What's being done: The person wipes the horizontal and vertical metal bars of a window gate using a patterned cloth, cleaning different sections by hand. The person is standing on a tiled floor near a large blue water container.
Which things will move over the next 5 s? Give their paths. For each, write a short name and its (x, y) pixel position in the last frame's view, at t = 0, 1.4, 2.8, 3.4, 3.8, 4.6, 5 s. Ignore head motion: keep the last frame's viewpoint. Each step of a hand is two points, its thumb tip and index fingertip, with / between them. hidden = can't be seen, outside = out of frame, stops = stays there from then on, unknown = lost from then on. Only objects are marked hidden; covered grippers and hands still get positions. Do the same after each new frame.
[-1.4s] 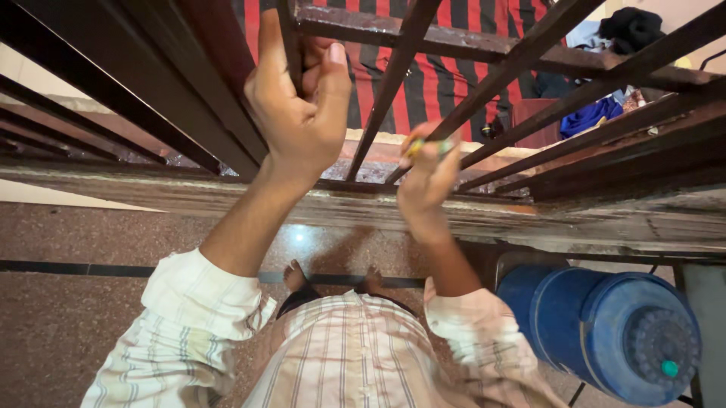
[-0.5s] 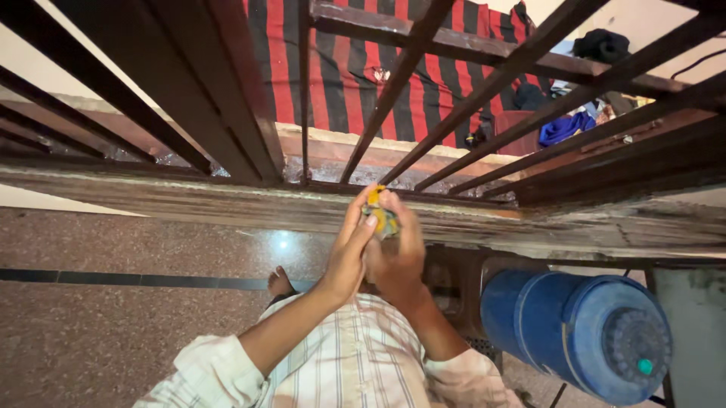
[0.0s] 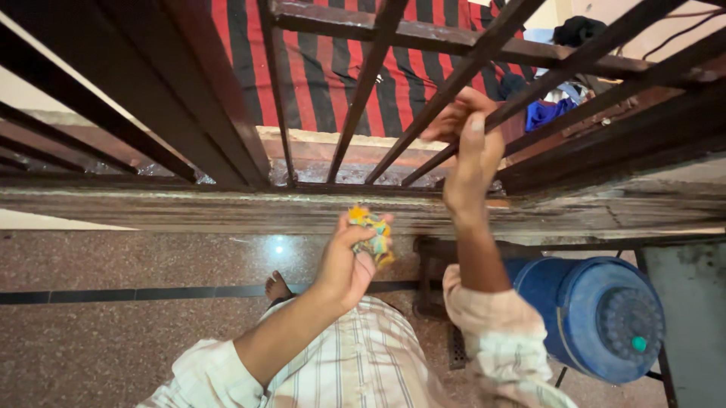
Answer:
yellow patterned cloth: (371, 233) (401, 129) hidden (352, 190) (312, 188) (357, 137) (396, 63)
left hand: (370, 225)/(372, 206) (421, 144)/(406, 127) (413, 156)/(401, 148) (367, 191)/(355, 173) (284, 183)/(300, 164) (341, 132)/(357, 134) (409, 79)/(383, 63)
right hand: (477, 117)/(463, 98) (478, 118)/(460, 126) (480, 122)/(463, 128) (472, 120)/(457, 129) (479, 123)/(465, 134) stops

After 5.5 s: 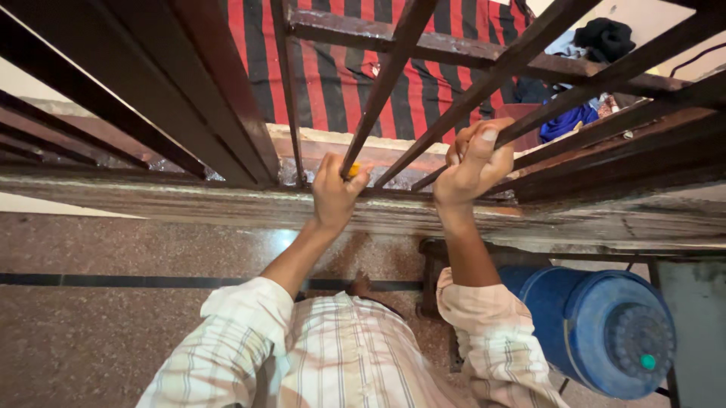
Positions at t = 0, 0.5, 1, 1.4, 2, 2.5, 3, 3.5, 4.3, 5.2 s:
yellow patterned cloth: (353, 171) (377, 77) (399, 94) (357, 75) (261, 32) (288, 118) (300, 161) (286, 166) (258, 177) (227, 139)
left hand: (369, 167)/(350, 165) (437, 73)/(400, 88) (408, 108)/(388, 86) (365, 175)/(352, 169) (267, 63)/(237, 12) (296, 133)/(278, 95) (307, 178)/(298, 157) (357, 173)/(373, 150) (307, 177)/(310, 138) (264, 129)/(261, 80)

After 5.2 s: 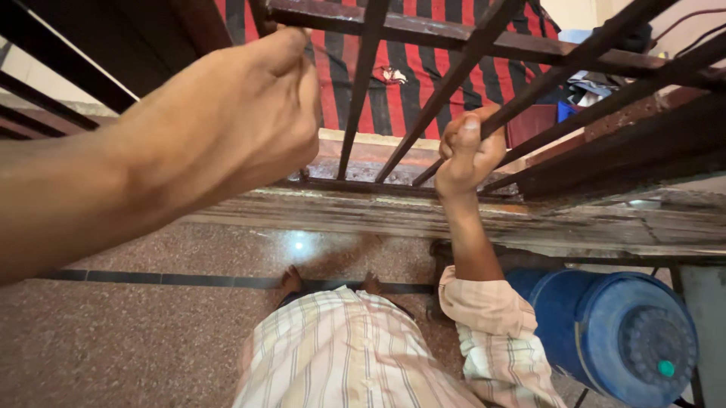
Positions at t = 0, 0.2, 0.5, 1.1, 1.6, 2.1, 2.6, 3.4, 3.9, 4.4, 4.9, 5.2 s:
yellow patterned cloth: (221, 123) (207, 106) (262, 154) (314, 199) (328, 171) (342, 179) (333, 177) (328, 182) (345, 177) (338, 203) (341, 178) (338, 174)
left hand: (255, 113)/(253, 67) (259, 101)/(294, 45) (306, 181)/(308, 147) (318, 200)/(318, 183) (331, 169)/(328, 152) (330, 183)/(339, 161) (327, 185)/(329, 169) (321, 199)/(325, 180) (333, 173)/(334, 156) (328, 205)/(329, 195) (330, 180)/(333, 157) (324, 197)/(333, 168)

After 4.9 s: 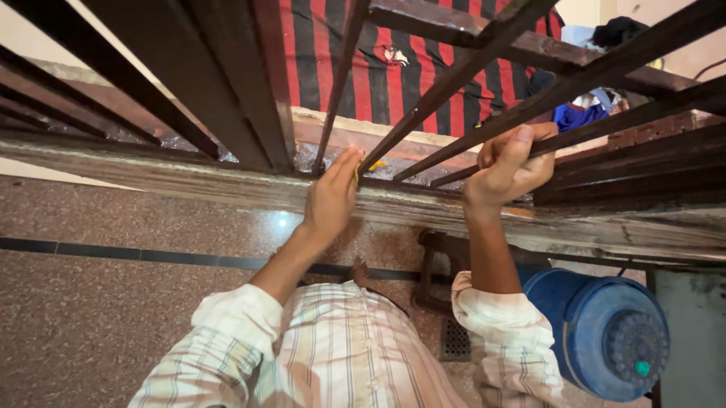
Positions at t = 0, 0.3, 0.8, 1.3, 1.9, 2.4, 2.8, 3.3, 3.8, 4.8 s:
yellow patterned cloth: (365, 171) (358, 166) (351, 180) (375, 173) (357, 203) (365, 174) (357, 175) (358, 211) (378, 184) (364, 180)
left hand: (353, 173)/(359, 149) (342, 189)/(354, 159) (337, 189)/(345, 169) (350, 179)/(358, 149) (340, 210)/(351, 188) (355, 163)/(362, 144) (341, 191)/(350, 165) (340, 206)/(348, 199) (363, 200)/(356, 194) (353, 173)/(352, 162)
right hand: (530, 128)/(514, 141) (528, 125)/(513, 141) (528, 130)/(514, 145) (525, 129)/(513, 144) (526, 130)/(513, 142) (531, 130)/(517, 142) (527, 130)/(514, 145) (401, 219)/(411, 199) (398, 191)/(403, 174) (365, 194)/(375, 164)

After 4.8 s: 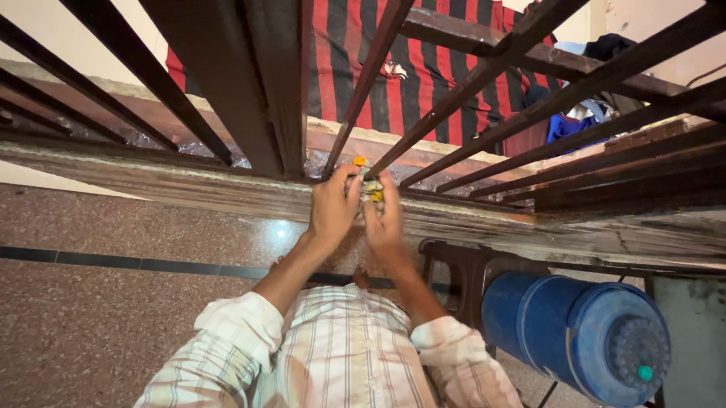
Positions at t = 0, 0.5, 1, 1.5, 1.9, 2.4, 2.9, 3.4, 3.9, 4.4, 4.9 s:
yellow patterned cloth: (369, 185) (370, 188) (369, 189) (376, 195) (360, 198) (380, 193) (362, 193) (368, 204) stops
left hand: (358, 178)/(356, 167) (353, 191)/(351, 184) (352, 223)/(348, 214) (355, 199)/(352, 191) (349, 250)/(349, 240) (360, 206)/(357, 199) (340, 239)/(338, 234) (361, 190)/(350, 191) (355, 243)/(352, 240) (366, 208)/(361, 210) (360, 242)/(357, 242)
right hand: (370, 198)/(379, 169) (368, 204)/(367, 201) (380, 190)/(386, 181) (375, 214)/(378, 210) (381, 186)/(378, 174) (377, 238)/(372, 223) (374, 195)/(380, 176) (376, 238)/(376, 232) (376, 192)/(381, 187) (378, 229)/(383, 234) (379, 199)/(383, 205)

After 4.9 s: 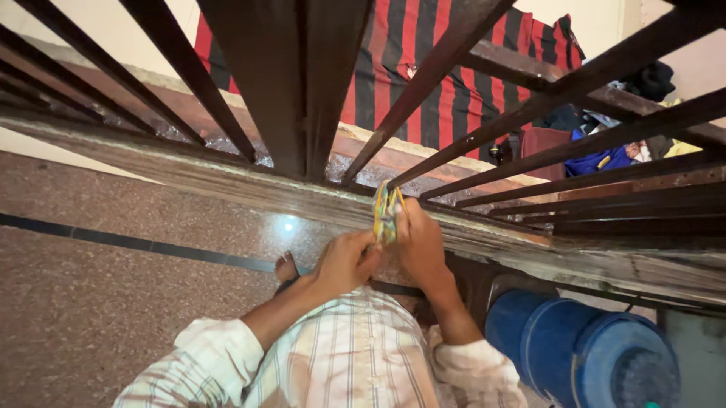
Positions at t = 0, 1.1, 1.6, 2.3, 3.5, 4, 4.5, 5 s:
yellow patterned cloth: (386, 211) (454, 211) (532, 153) (538, 157) (538, 188) (513, 167) (463, 146) (412, 186)
left hand: (376, 251)/(372, 250) (420, 206)/(412, 215) (498, 228)/(495, 203) (513, 256)/(499, 238) (505, 243)/(493, 222) (493, 259)/(485, 239) (450, 156)/(463, 143) (407, 179)/(410, 158)
right hand: (399, 208)/(402, 215) (486, 220)/(464, 216) (561, 189)/(545, 158) (566, 173)/(549, 162) (558, 245)/(556, 196) (519, 145)/(568, 145) (452, 166)/(468, 169) (422, 199)/(426, 170)

